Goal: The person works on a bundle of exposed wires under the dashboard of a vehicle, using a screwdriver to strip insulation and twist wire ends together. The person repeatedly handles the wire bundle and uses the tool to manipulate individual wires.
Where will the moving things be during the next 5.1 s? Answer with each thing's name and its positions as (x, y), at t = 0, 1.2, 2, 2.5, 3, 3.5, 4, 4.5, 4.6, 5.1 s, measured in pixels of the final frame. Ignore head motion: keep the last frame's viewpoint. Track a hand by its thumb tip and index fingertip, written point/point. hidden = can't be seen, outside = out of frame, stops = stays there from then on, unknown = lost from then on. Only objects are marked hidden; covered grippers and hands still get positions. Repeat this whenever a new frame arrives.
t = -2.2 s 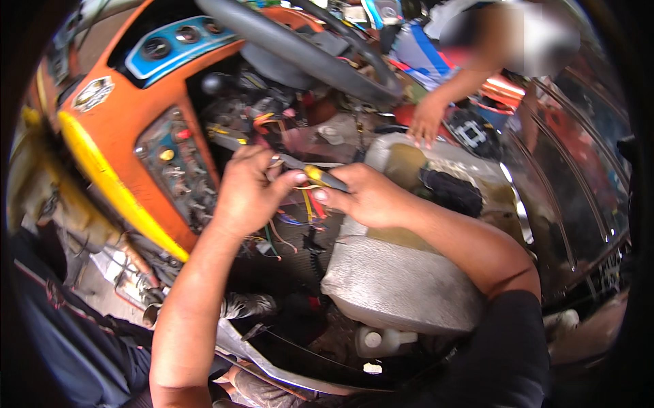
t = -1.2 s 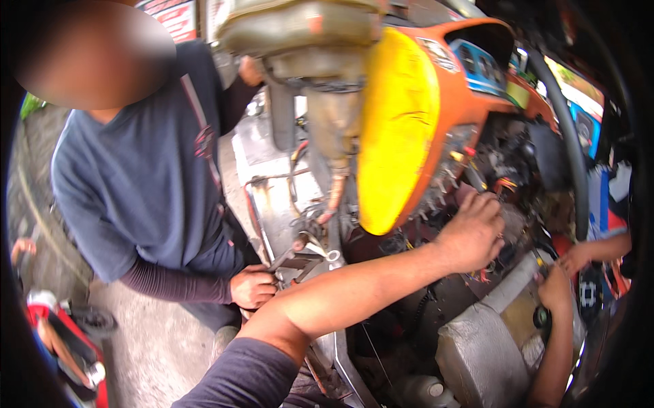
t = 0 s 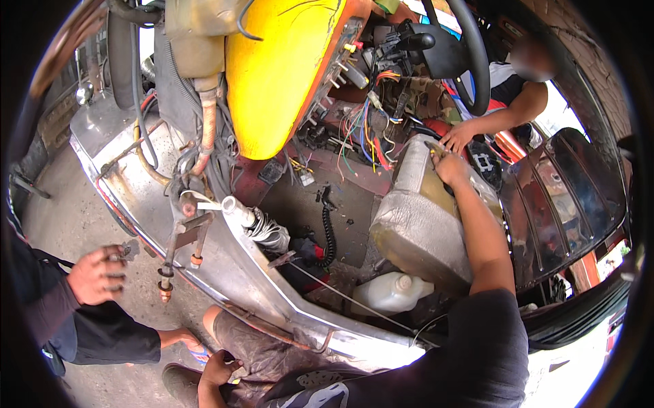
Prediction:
pliers with yellow and grey handles: (435, 153) (437, 144) (445, 146) (450, 148) (448, 147) (445, 147) (459, 149) stops
left hand: (241, 363)/(231, 357) (248, 344)/(246, 341) (239, 358)/(237, 357) (243, 363)/(240, 364) (239, 363)/(236, 364) (238, 362)/(235, 362) (249, 363)/(249, 359) stops
right hand: (434, 153)/(444, 157) (437, 145)/(447, 151) (445, 149)/(455, 154) (449, 149)/(458, 156) (446, 149)/(455, 156) (444, 150)/(456, 154) (459, 150)/(466, 156) stops

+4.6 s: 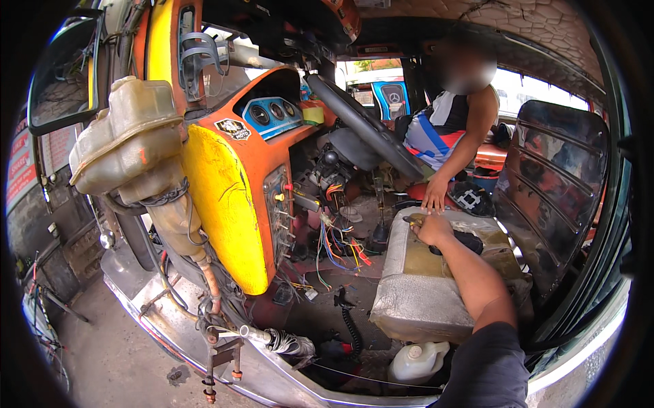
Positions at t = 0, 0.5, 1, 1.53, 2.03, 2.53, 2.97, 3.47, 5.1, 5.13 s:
pliers with yellow and grey handles: (416, 223) (415, 224) (416, 224) (414, 224) (412, 222) (415, 224) (411, 225) hidden (402, 224) (404, 225)
right hand: (414, 228)/(426, 225) (413, 228)/(426, 226) (415, 229)/(427, 226) (412, 230)/(425, 228) (411, 228)/(423, 226) (414, 230)/(428, 228) (410, 230)/(424, 229) (421, 234)/(429, 220) (402, 232)/(409, 226) (403, 231)/(410, 225)

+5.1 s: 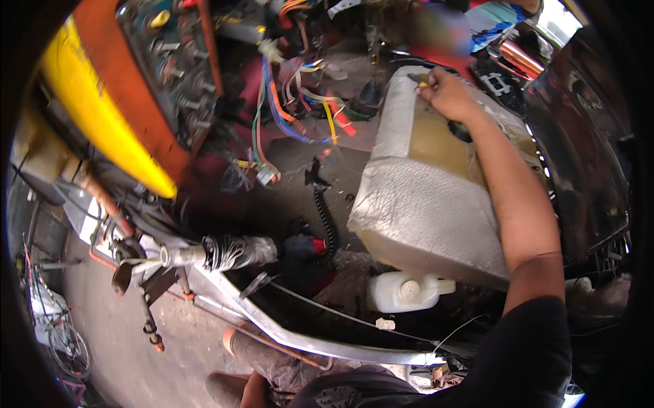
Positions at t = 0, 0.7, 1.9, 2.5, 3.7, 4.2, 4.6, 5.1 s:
pliers with yellow and grey handles: (423, 85) (456, 75) (455, 77) (440, 80) (453, 74) (459, 76) (444, 85) (438, 78)
left hand: (286, 358)/(285, 350) (293, 327)/(291, 317) (239, 342)/(237, 330) (265, 388)/(264, 383) (260, 381)/(258, 375) (118, 390)/(118, 387) unknown
right hand: (421, 95)/(433, 89) (452, 82)/(464, 75) (454, 81)/(465, 83) (437, 85)/(450, 78) (454, 82)/(464, 79) (460, 85)/(472, 82) (445, 90)/(453, 77) (437, 85)/(449, 80)

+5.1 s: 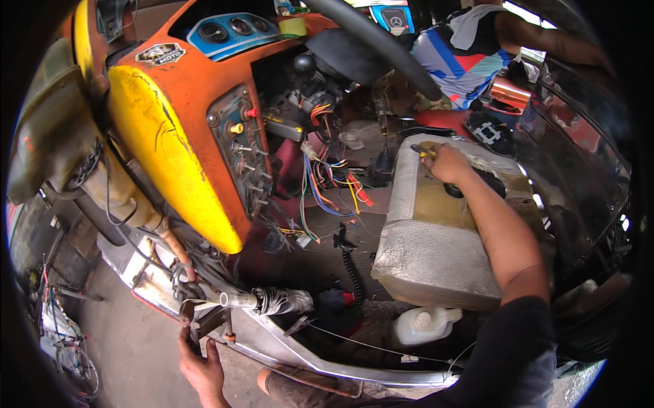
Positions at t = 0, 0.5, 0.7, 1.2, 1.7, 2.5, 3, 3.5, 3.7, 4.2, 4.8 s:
left hand: (208, 344)/(185, 328) (210, 341)/(191, 328) (210, 342)/(190, 329) (208, 345)/(187, 331) (206, 348)/(185, 334) (220, 339)/(201, 329) (228, 321)/(212, 317) (225, 323)/(212, 320) (214, 325)/(202, 321) (198, 336)/(205, 331) (149, 355)/(158, 353)
right hand: (423, 159)/(433, 151) (425, 159)/(434, 150) (426, 158)/(436, 153) (425, 158)/(435, 151) (426, 159)/(435, 150) (425, 160)/(435, 155) (416, 162)/(423, 159) (414, 170)/(424, 169) (415, 166)/(424, 163) (415, 156)/(420, 147) (420, 156)/(425, 145)

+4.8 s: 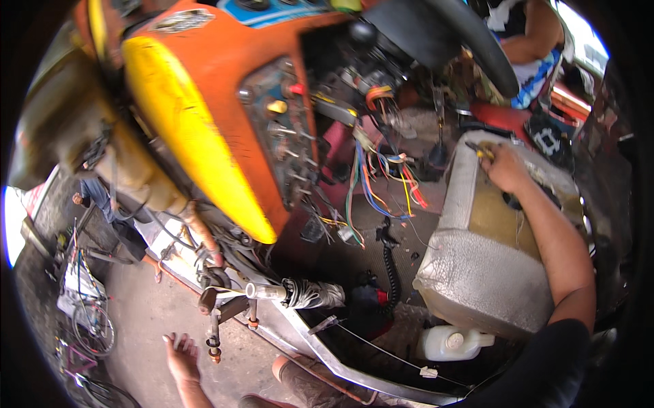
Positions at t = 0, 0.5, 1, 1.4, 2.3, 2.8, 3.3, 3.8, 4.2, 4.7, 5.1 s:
pliers with yellow and grey handles: (481, 153) (481, 160) (481, 168) (481, 175) outside outside outside stops
left hand: (163, 336)/(174, 332) (94, 349)/(96, 343) (73, 365)/(79, 351) (103, 379)/(101, 368) outside outside outside outside outside outside outside
right hand: (483, 160)/(488, 148) (518, 201)/(519, 185) (546, 203)/(548, 173) (499, 211)/(511, 196) outside outside outside outside stops

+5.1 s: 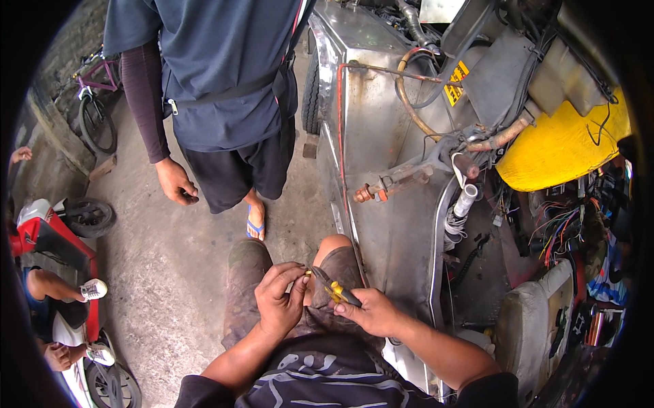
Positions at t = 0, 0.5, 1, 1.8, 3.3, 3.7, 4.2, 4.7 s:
pliers with yellow and grey handles: (336, 291) (348, 290) (349, 289) (353, 286) (592, 285) hidden hidden hidden
small brass wire terminal: (309, 272) (324, 271) (330, 267) (329, 267) (437, 287) (582, 268) hidden hidden
left hand: (306, 275)/(303, 273) (321, 273)/(319, 269) (328, 272)/(324, 270) (327, 273)/(324, 270) (437, 289)/(433, 286) (581, 269)/(582, 265) (612, 258)/(616, 251) (607, 244)/(613, 240)
right hand: (335, 304)/(339, 309) (347, 306)/(354, 311) (347, 306)/(350, 309) (348, 300)/(353, 311) (584, 300)/(588, 294) (602, 282)/(607, 262) (620, 256)/(619, 255) (607, 254)/(611, 246)

